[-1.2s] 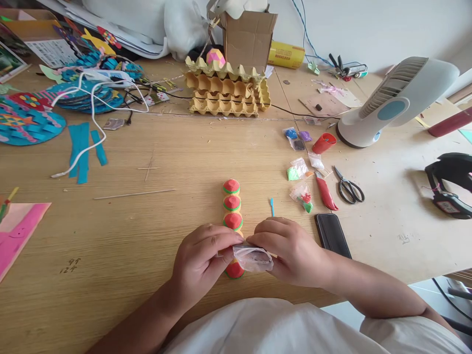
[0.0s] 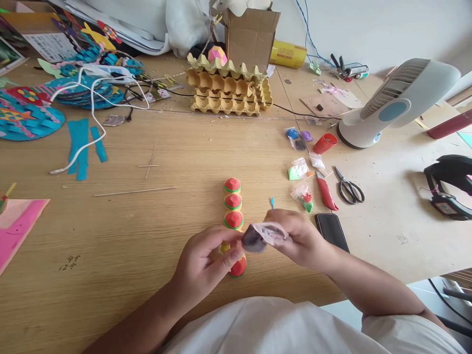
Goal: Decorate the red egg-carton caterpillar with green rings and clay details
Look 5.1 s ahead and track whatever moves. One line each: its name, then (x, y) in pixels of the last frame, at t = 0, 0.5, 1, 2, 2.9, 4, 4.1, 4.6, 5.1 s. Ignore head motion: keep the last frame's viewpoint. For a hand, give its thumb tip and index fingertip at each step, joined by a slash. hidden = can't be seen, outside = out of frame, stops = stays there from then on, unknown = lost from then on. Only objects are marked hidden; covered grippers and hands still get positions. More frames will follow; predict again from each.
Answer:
small bag of dark brown clay: (261, 236) (263, 258) (260, 242) (256, 255) (249, 256) (249, 249) (250, 247) (254, 247) (254, 250)
small bag of yellow clay: (225, 248) (222, 258) (226, 251) hidden (216, 262) (217, 261) (217, 262) (212, 269) (215, 265)
left hand: (240, 246)/(244, 240) (242, 254)/(245, 252) (241, 248)/(245, 241) (236, 253)/(244, 253) (235, 251)/(234, 269) (240, 255)/(244, 253) (238, 252)/(245, 253) (236, 254)/(242, 254) (237, 255)/(240, 257)
right hand: (266, 238)/(261, 246) (261, 266)/(246, 228) (258, 251)/(281, 259) (263, 261)/(256, 253) (253, 251)/(253, 261) (256, 247)/(248, 249) (256, 247)/(248, 248) (266, 253)/(261, 254) (263, 253)/(266, 255)

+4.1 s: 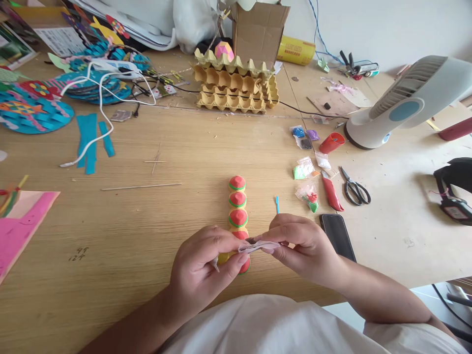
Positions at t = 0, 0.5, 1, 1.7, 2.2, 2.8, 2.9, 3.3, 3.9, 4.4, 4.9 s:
small bag of dark brown clay: (257, 246) (261, 246) (262, 249) (266, 266) (260, 256) (261, 252) (259, 254) (256, 257) (260, 258) (262, 243) (265, 229)
small bag of yellow clay: (223, 259) (219, 266) (221, 262) (221, 261) (218, 265) (218, 257) (220, 256) (220, 258) (223, 257) (219, 270) (223, 259)
left hand: (244, 250)/(251, 251) (242, 252)/(248, 252) (243, 252)/(246, 255) (243, 250)/(246, 257) (236, 249)/(244, 260) (242, 250)/(245, 252) (244, 252)/(247, 253) (243, 252)/(235, 266) (244, 248)/(247, 254) (244, 251)/(253, 250) (247, 253)/(248, 252)
right hand: (263, 245)/(255, 247) (273, 252)/(268, 253) (270, 252)/(272, 253) (272, 244)/(280, 255) (269, 256)/(272, 262) (271, 254)/(274, 260) (272, 254)/(276, 262) (268, 255)/(265, 258) (270, 242)/(265, 252) (276, 247)/(270, 247) (281, 256)/(270, 264)

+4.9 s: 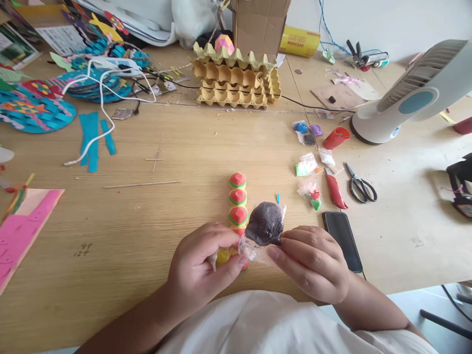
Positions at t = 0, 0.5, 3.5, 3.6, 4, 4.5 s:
small bag of dark brown clay: (263, 227) (263, 225) (285, 104) stops
small bag of yellow clay: (221, 257) (221, 256) hidden hidden (225, 234) (241, 218)
left hand: (246, 252)/(247, 250) (240, 247)/(238, 263) unknown
right hand: (280, 255)/(269, 263) (283, 254)/(270, 257) (304, 129)/(299, 123) (302, 133)/(297, 126) (243, 267)/(245, 242) (249, 229)/(252, 234)

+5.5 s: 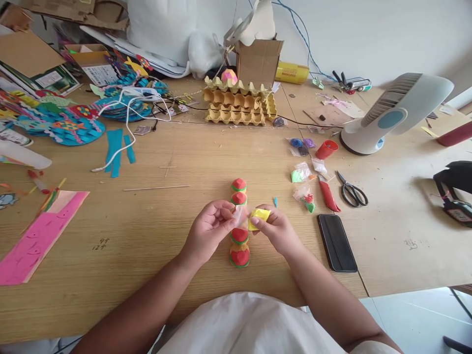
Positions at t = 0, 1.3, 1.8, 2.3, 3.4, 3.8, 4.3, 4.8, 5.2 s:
left hand: (236, 218)/(232, 208) (242, 229)/(245, 225) (242, 227)/(244, 231) (243, 227)/(245, 227) (237, 229)/(243, 229) (240, 230)/(252, 222) (241, 229)/(246, 227) (244, 229)/(248, 227) (235, 218)/(244, 229)
right hand: (252, 217)/(252, 218) (252, 230)/(247, 238) (242, 231)/(246, 238) (250, 226)/(255, 242) (251, 232)/(260, 245) (246, 235)/(251, 249) (260, 217)/(252, 217) (255, 217)/(252, 221) (254, 219)/(252, 214)

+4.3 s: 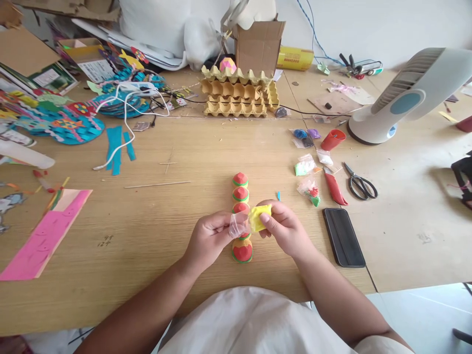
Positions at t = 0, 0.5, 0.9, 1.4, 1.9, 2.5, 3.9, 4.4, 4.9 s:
small bag of yellow clay: (254, 219) (255, 220) (253, 216) (248, 216) (248, 210) (248, 215) (251, 219) stops
left hand: (243, 225)/(248, 223) (246, 225)/(250, 223) (237, 214)/(246, 224) (242, 219)/(242, 226) (231, 209)/(242, 208) (241, 216)/(243, 215) (243, 222)/(250, 216) stops
right hand: (261, 213)/(253, 213) (257, 213)/(254, 216) (256, 215)/(254, 209) (250, 222)/(242, 211) (250, 219)/(245, 205) (249, 225)/(246, 210) (252, 221)/(254, 217) (254, 215)/(255, 221) (249, 219)/(252, 220)

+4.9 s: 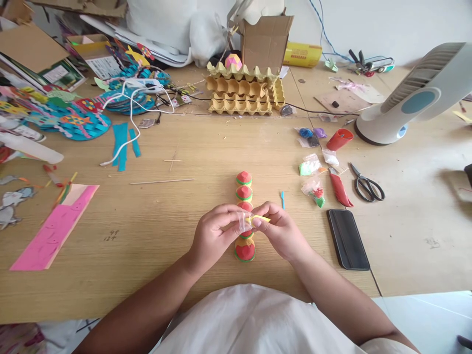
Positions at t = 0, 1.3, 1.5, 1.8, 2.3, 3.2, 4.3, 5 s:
small piece of yellow clay: hidden (223, 198) (231, 201) (233, 200) (234, 206) (238, 208) (234, 212) (229, 211)
left hand: (249, 222)/(253, 218) (218, 205)/(224, 200) (242, 223)/(234, 199) (243, 221)/(237, 198) (242, 222)/(237, 202) (245, 224)/(241, 205) (247, 224)/(236, 212) (245, 222)/(232, 209)
right hand: (252, 218)/(256, 220) (258, 212)/(254, 212) (260, 213)/(253, 211) (257, 216)/(252, 211) (255, 222)/(251, 212) (251, 220)/(251, 225) (253, 220)/(254, 227) (257, 215)/(256, 217)

